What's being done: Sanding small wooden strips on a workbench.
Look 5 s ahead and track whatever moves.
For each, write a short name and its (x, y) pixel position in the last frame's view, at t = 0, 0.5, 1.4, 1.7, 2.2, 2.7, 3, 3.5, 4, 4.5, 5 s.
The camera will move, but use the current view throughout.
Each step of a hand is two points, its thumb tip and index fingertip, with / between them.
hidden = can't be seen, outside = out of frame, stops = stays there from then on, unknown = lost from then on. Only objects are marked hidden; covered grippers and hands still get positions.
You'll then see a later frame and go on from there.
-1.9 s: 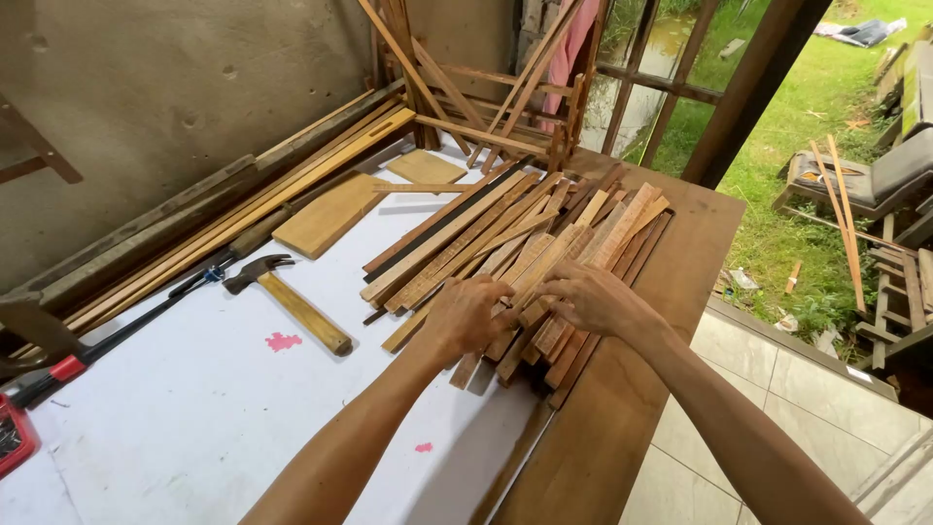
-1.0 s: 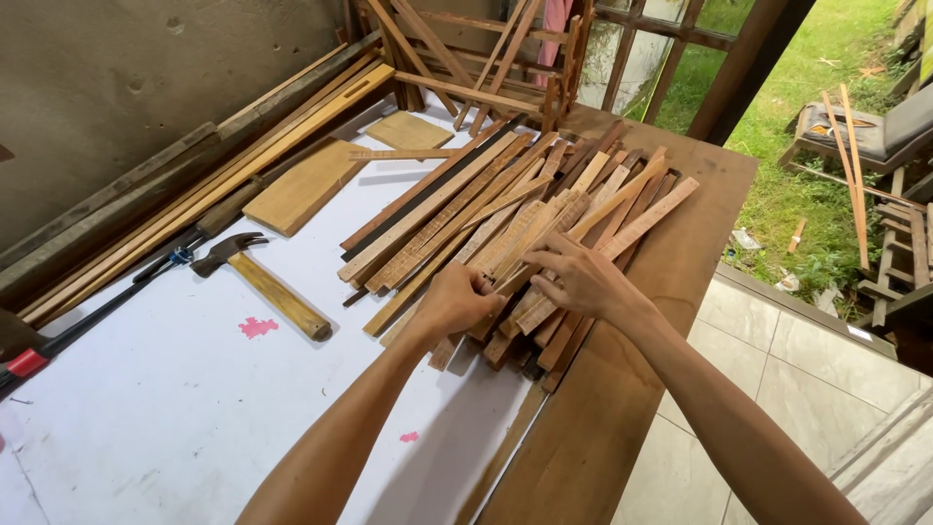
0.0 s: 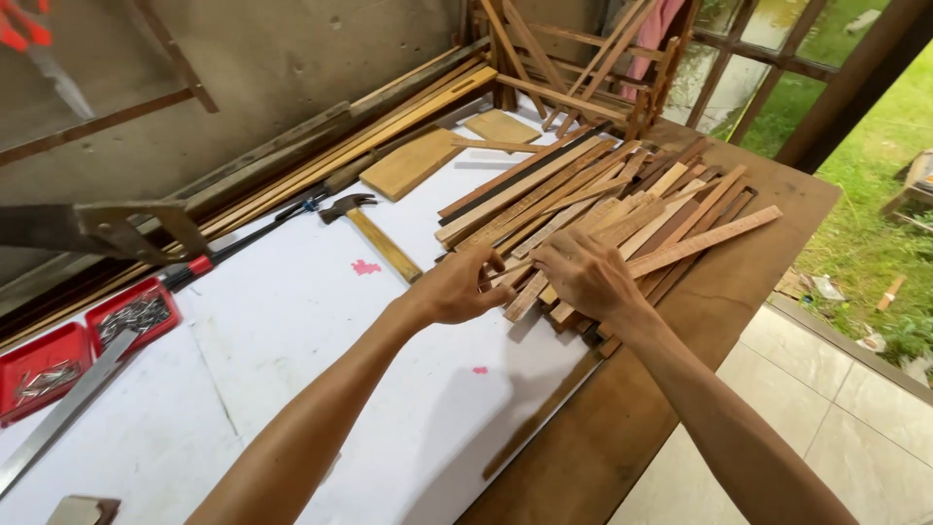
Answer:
long thin wooden strip: (605, 230) (440, 303) (133, 448) (91, 516) outside (158, 521) outside (202, 512) stops
black and yellow tape measure: (304, 445) (304, 445) (304, 445) (304, 445) (304, 445) (304, 445) (304, 445) (320, 444) (443, 398) (442, 421) (452, 398)
left hand: (511, 293)/(496, 274) (344, 384)/(327, 375) outside outside outside outside outside (287, 496)/(276, 476) (406, 433)/(403, 407) (341, 461)/(337, 433) outside
right hand: (540, 262)/(540, 256) (386, 355)/(376, 345) (111, 508)/(82, 509) outside outside outside outside (312, 491)/(286, 448) (437, 441)/(412, 396) (370, 456)/(346, 409) outside/(225, 501)

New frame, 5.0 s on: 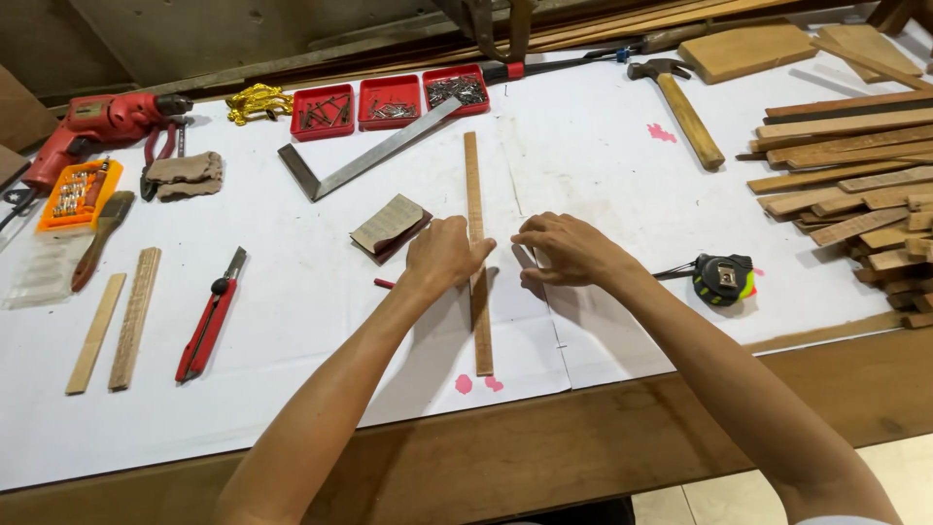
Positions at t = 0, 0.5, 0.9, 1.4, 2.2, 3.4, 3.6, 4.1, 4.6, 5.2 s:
long thin wooden strip: (477, 248) (488, 242) (510, 236) (544, 237) (546, 217) (542, 200) stops
folded sandpaper: (389, 227) (389, 227) (389, 227) (389, 227) (389, 227) (389, 227) (389, 227) (389, 227) (389, 227) (408, 215)
left hand: (495, 248)/(462, 251) (494, 256)/(475, 246) (514, 245)/(503, 234) (548, 239)/(534, 208) (560, 231)/(544, 189) (552, 196)/(542, 191) (548, 198)/(529, 175) (548, 201)/(539, 198) (480, 232)/(474, 203) (401, 246)/(372, 213)
right hand: (522, 278)/(518, 242) (514, 280)/(515, 243) (532, 275)/(527, 224) (567, 279)/(559, 216) (560, 257)/(552, 199) (556, 253)/(540, 182) (555, 249)/(539, 178) (556, 252)/(543, 197) (510, 256)/(488, 192) (419, 244)/(380, 189)

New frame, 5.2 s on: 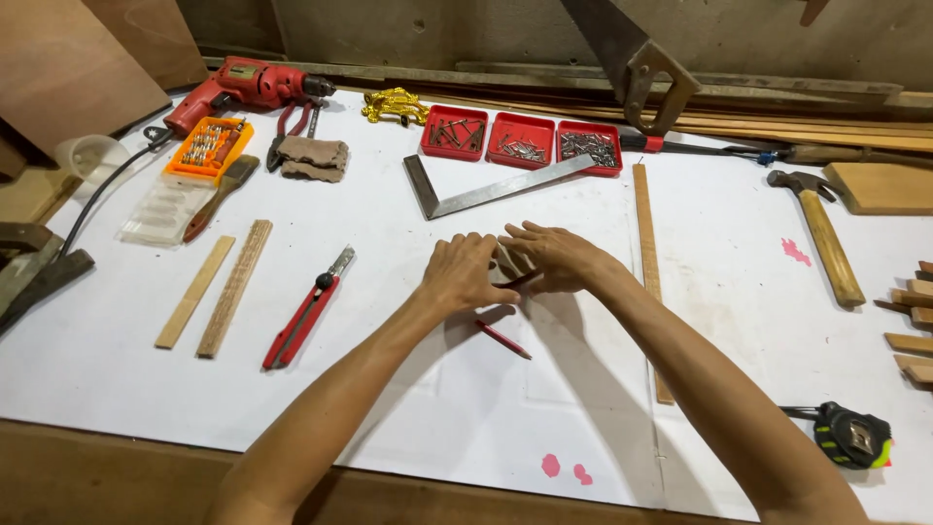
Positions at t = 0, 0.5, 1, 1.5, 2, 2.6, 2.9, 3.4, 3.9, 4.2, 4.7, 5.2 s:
folded sandpaper: (512, 264) (541, 275) (664, 342) (664, 326) (657, 232) (669, 240) (665, 296) (645, 295) (645, 239) (649, 256) (647, 253) (650, 202)
left hand: (515, 305)/(492, 261) (522, 297)/(529, 266) (650, 375)/(685, 348) (669, 349)/(684, 330) (660, 239)/(672, 224) (680, 260)/(691, 239) (689, 342)/(698, 308) (670, 337)/(669, 301) (669, 267)/(660, 248) (672, 290)/(663, 272) (669, 288)/(667, 257) (666, 225)/(661, 203)
right hand: (526, 303)/(501, 236) (558, 300)/(554, 272) (690, 375)/(700, 361) (684, 361)/(680, 325) (672, 255)/(668, 233) (696, 257)/(685, 244) (707, 319)/(695, 308) (673, 368)/(679, 295) (673, 336)/(676, 237) (666, 333)/(670, 260) (669, 332)/(671, 256) (673, 280)/(673, 199)

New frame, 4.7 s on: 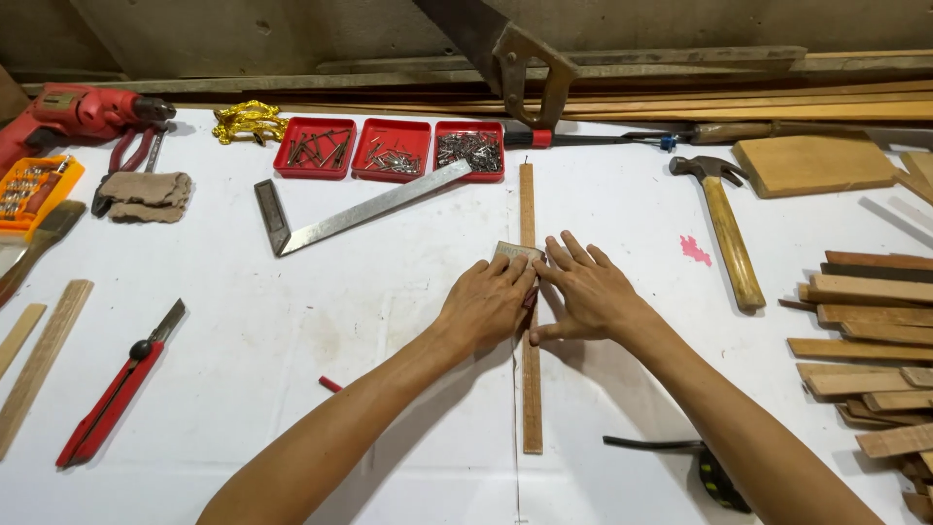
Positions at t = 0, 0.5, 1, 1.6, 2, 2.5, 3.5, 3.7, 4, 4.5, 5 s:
folded sandpaper: (518, 260) (522, 193) (518, 248) (510, 321) (513, 250) (514, 295) (518, 191) (519, 195) (522, 230) (514, 301) (513, 261)
left hand: (527, 303)/(527, 266) (527, 229)/(525, 203) (528, 290)/(529, 254) (522, 372)/(520, 332) (527, 284)/(518, 265) (528, 341)/(527, 302) (524, 229)/(525, 200) (525, 230)/(524, 217) (533, 269)/(529, 247) (522, 337)/(526, 301) (532, 299)/(532, 263)
right hand: (532, 352)/(539, 262) (536, 290)/(540, 196) (533, 323)/(543, 247) (526, 413)/(533, 322) (534, 363)/(537, 251) (528, 362)/(538, 298) (534, 294)/(544, 191) (531, 292)/(542, 203) (536, 268)/(546, 245) (531, 398)/(542, 285) (531, 389)/(547, 259)

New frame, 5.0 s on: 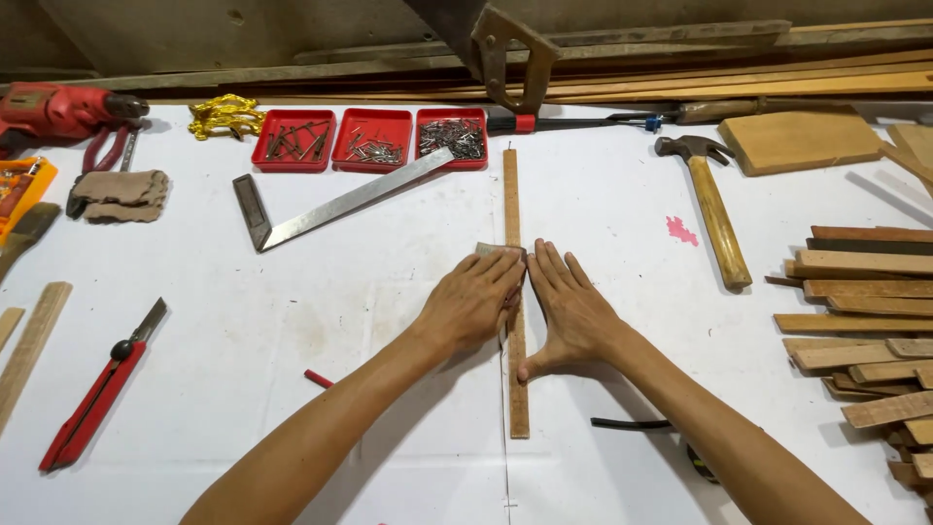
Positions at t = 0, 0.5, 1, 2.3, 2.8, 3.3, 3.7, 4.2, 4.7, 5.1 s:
folded sandpaper: (500, 258) (493, 311) (488, 229) (505, 318) (501, 248) (502, 302) (500, 246) (494, 265) (493, 261) (502, 201)
left hand: (520, 296)/(520, 259) (514, 358)/(511, 322) (512, 263)/(507, 238) (531, 370)/(520, 333) (523, 287)/(520, 249) (525, 352)/(520, 314) (523, 286)/(517, 251) (520, 303)/(513, 275) (518, 299)/(512, 269) (521, 237)/(519, 214)

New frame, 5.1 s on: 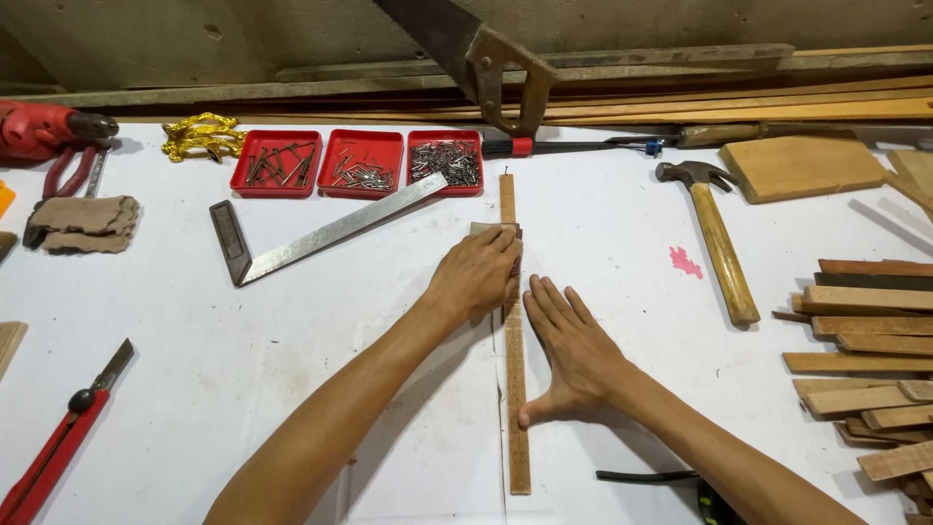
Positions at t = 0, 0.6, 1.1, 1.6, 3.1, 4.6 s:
folded sandpaper: (496, 233) (494, 377) (496, 263) (495, 334) (495, 379) (501, 383)
left hand: (516, 272)/(513, 246) (524, 433)/(509, 400) (514, 301)/(515, 272) (516, 378)/(513, 352) (526, 433)/(513, 402) (514, 444)/(515, 409)
right hand: (519, 428)/(535, 294) (518, 431)/(523, 302) (516, 435)/(535, 292) (519, 434)/(531, 296) (526, 430)/(529, 297) (522, 429)/(533, 329)

